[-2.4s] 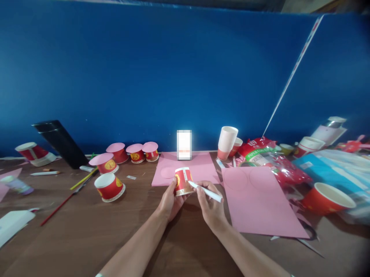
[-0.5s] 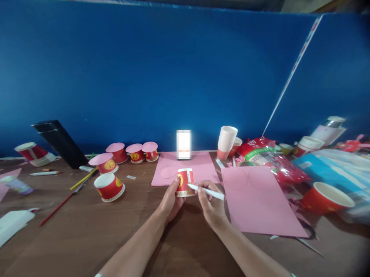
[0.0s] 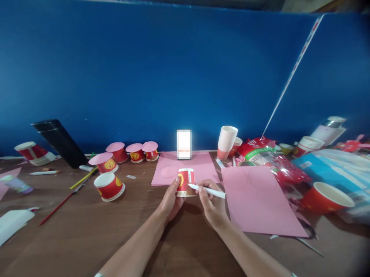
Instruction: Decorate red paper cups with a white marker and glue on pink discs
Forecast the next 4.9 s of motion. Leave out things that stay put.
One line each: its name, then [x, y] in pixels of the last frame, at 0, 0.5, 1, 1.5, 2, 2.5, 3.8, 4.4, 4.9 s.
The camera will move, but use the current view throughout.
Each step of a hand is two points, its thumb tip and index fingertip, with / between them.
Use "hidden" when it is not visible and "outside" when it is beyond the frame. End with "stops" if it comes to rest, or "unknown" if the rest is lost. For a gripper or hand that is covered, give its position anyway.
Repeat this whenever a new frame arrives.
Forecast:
white marker: [207, 190] [207, 190] [208, 190] [208, 192] [208, 193] [209, 191] [210, 189] [210, 187] [213, 184]
left hand: [180, 177]/[189, 175] [180, 178]/[189, 176] [181, 178]/[189, 176] [181, 178]/[188, 178] [181, 178]/[189, 179] [180, 177]/[189, 177] [179, 177]/[188, 179] [176, 177]/[187, 177] [172, 176]/[187, 177]
right hand: [201, 187]/[199, 189] [201, 187]/[199, 189] [201, 187]/[199, 189] [201, 188]/[201, 194] [201, 188]/[201, 195] [202, 187]/[202, 193] [203, 185]/[202, 192] [204, 183]/[202, 188] [207, 179]/[204, 180]

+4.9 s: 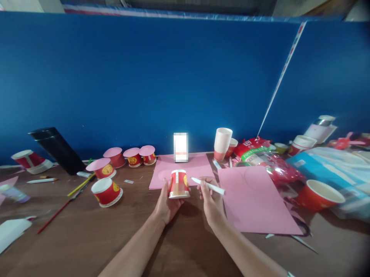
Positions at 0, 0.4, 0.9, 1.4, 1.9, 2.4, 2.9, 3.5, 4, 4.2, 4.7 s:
white marker: [208, 185] [202, 190] [200, 190] [202, 192] [204, 191] stops
left hand: [168, 179]/[183, 180] [172, 181]/[182, 180] [169, 180]/[179, 176] [173, 181]/[182, 180] stops
right hand: [202, 181]/[200, 183] [197, 189]/[195, 183] [196, 190]/[192, 180] [197, 192]/[192, 184] [198, 190]/[194, 186] [196, 190]/[193, 186] [196, 190]/[193, 186] [197, 189]/[193, 188] [197, 189]/[195, 186] stops

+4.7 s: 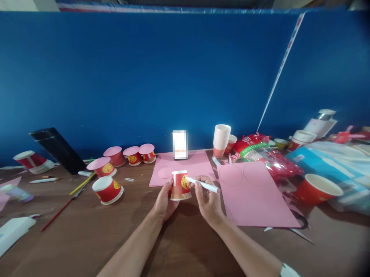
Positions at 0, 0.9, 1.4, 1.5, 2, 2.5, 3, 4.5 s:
red paper cup with gold emblem: [181, 185] [181, 186] [181, 186] [181, 186] [181, 185] [180, 184] [176, 180] [180, 178]
right hand: [197, 184]/[194, 182] [196, 184]/[193, 183] [199, 182]/[195, 183] [197, 183]/[194, 183] [196, 184]/[194, 185] [202, 179]/[198, 178] [194, 186]/[189, 178] [199, 180]/[195, 171]

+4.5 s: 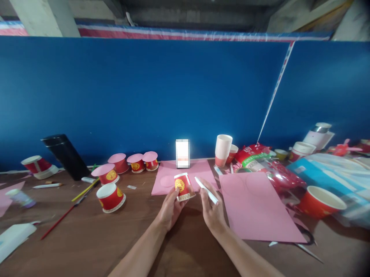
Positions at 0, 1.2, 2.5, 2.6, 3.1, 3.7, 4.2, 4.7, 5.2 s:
right hand: [202, 190]/[199, 181] [200, 193]/[195, 188] stops

